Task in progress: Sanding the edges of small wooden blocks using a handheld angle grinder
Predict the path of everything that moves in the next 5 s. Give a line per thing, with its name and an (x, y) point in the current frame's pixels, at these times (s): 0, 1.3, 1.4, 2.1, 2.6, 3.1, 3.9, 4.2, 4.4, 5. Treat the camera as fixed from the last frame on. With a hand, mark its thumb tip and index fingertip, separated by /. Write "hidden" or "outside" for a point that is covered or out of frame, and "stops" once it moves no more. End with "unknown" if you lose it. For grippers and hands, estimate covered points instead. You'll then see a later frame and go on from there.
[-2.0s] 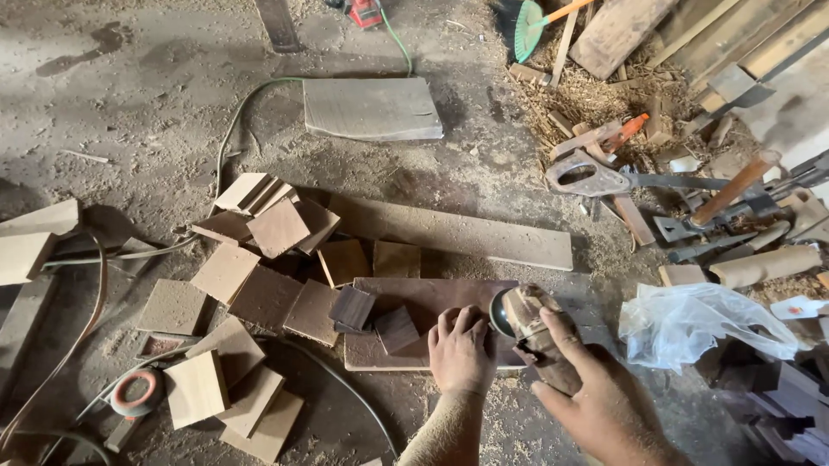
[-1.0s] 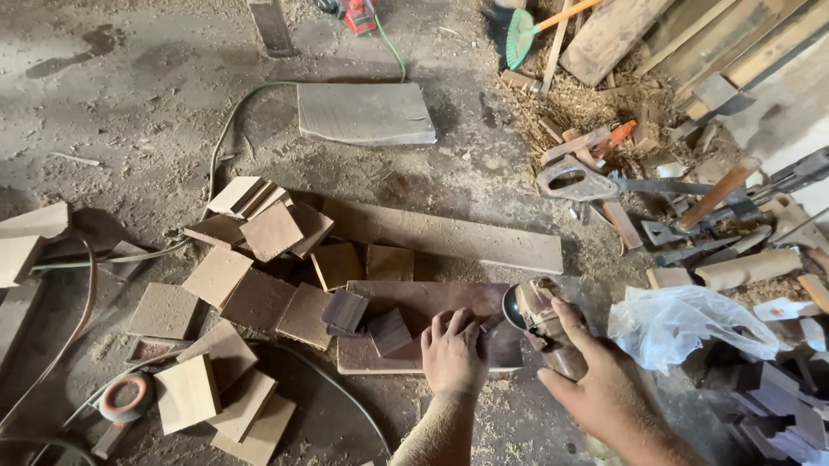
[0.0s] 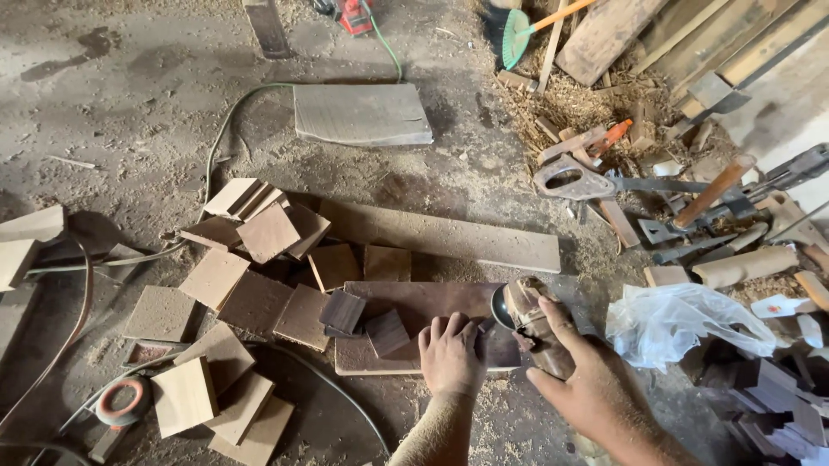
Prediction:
angle grinder: (545, 339) (578, 353) (571, 351) (537, 355) (567, 336) (577, 358) (593, 351) (564, 353) (552, 350) (555, 348)
right hand: (534, 377)/(547, 297) (562, 389)/(588, 307) (553, 386)/(578, 303) (535, 398)/(541, 314) (555, 371)/(575, 292) (564, 399)/(584, 317) (574, 387)/(607, 307) (550, 391)/(573, 310) (541, 389)/(554, 311) (541, 386)/(556, 307)

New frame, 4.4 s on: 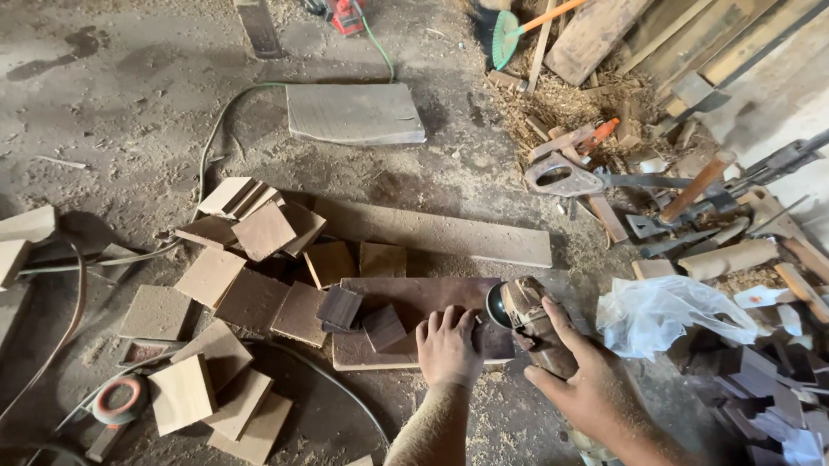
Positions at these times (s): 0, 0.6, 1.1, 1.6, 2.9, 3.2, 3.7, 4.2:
angle grinder: (544, 339) (546, 337) (544, 335) (586, 331) (531, 338) (554, 333) (594, 355) (566, 354)
small dark wooden block: (488, 335) (491, 333) (490, 336) (486, 316) (485, 332) (484, 321) (489, 322) (489, 327)
right hand: (534, 377)/(546, 301) (534, 374)/(547, 297) (533, 368)/(545, 292) (570, 365)/(598, 291) (520, 377)/(533, 297) (542, 363)/(558, 289) (575, 387)/(606, 308) (551, 391)/(568, 311)

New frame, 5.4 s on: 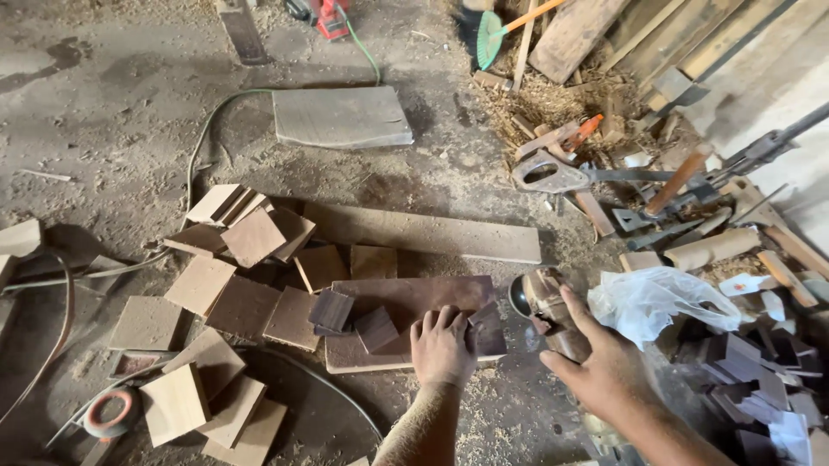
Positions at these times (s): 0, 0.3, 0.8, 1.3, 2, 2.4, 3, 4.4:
angle grinder: (561, 328) (588, 346) (560, 334) (519, 327) (500, 321) (490, 321) (529, 328) (497, 323)
left hand: (480, 324)/(466, 319) (463, 327)/(474, 299) (468, 327)/(464, 308) (467, 331)/(465, 322) (463, 331)/(465, 322) (462, 328)/(463, 325) stops
right hand: (545, 359)/(568, 285) (569, 383)/(600, 307) (538, 362)/(575, 287) (499, 350)/(539, 288) (481, 343)/(517, 284) (473, 346)/(502, 284) (509, 349)/(549, 292) (483, 352)/(505, 285)

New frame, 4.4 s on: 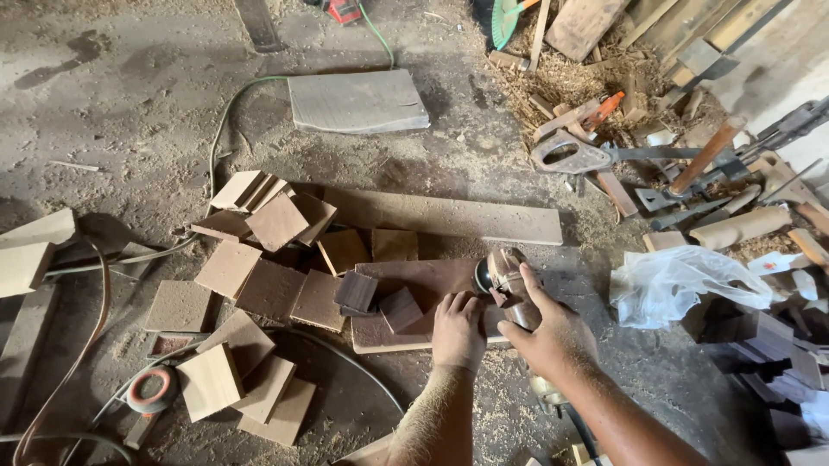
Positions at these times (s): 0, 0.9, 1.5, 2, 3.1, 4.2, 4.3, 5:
angle grinder: (519, 302) (599, 321) (553, 310) (543, 316) (529, 308) (599, 329) (588, 323) (526, 299)
small dark wooden block: (488, 304) (504, 300) (497, 303) (504, 311) (497, 308) (500, 291) (497, 289) (487, 287)
left hand: (484, 313)/(482, 308) (504, 324)/(490, 285) (505, 313)/(498, 305) (496, 331)/(501, 305) (493, 334)/(495, 301) (505, 310)/(506, 297) (497, 320)/(493, 291) (484, 343)/(488, 302)
right hand: (506, 330)/(526, 264) (575, 343)/(623, 286) (531, 335)/(575, 278) (522, 339)/(561, 282) (510, 326)/(546, 271) (575, 353)/(619, 300) (564, 342)/(613, 292) (509, 318)/(542, 260)

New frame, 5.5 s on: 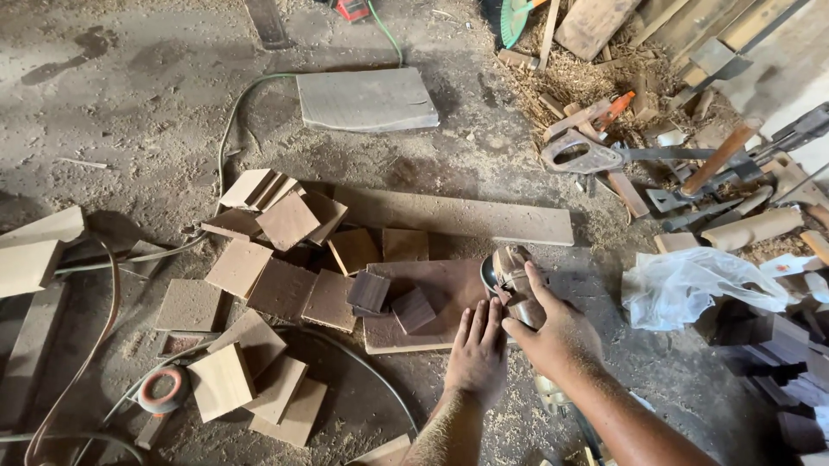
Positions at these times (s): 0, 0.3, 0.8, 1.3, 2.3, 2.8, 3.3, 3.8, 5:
angle grinder: (525, 300) (531, 299) (532, 303) (554, 299) (599, 328) (565, 311) (546, 301) (531, 300) (524, 299)
small dark wooden block: (495, 294) (498, 291) (499, 293) (501, 287) (507, 291) (509, 283) (500, 287) (497, 292) (497, 296)
left hand: (508, 344)/(500, 309) (508, 346)/(501, 305) (509, 351)/(503, 306) (514, 351)/(502, 307) (506, 313)/(487, 277) (538, 345)/(512, 300) (532, 348)/(506, 304) (529, 345)/(506, 307) (524, 357)/(509, 310)
right hand: (509, 324)/(532, 263) (516, 320)/(541, 260) (517, 322)/(544, 265) (535, 313)/(571, 259) (578, 348)/(624, 292) (548, 334)/(584, 274) (529, 320)/(559, 261) (518, 324)/(537, 260) (510, 318)/(529, 259)

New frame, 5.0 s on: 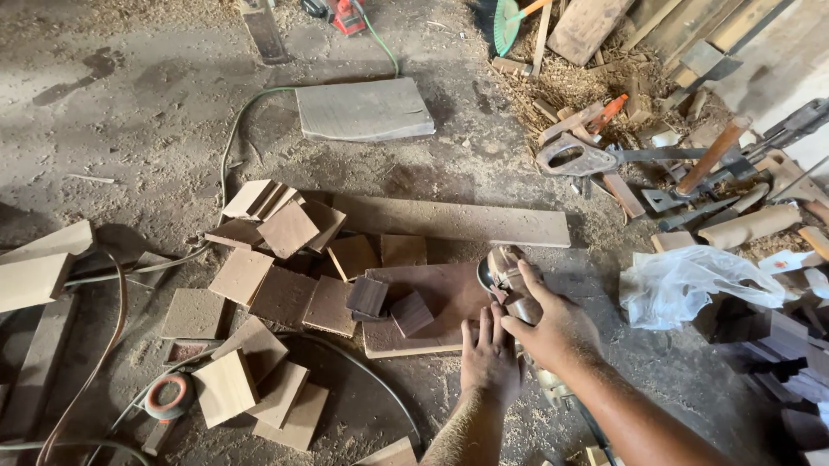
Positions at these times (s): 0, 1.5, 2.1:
angle grinder: (521, 300) (659, 287) (738, 315)
left hand: (525, 359)/(508, 313) (505, 297)/(497, 275) (641, 438)/(639, 436)
right hand: (508, 320)/(525, 261) (628, 305)/(683, 235) (710, 331)/(774, 266)

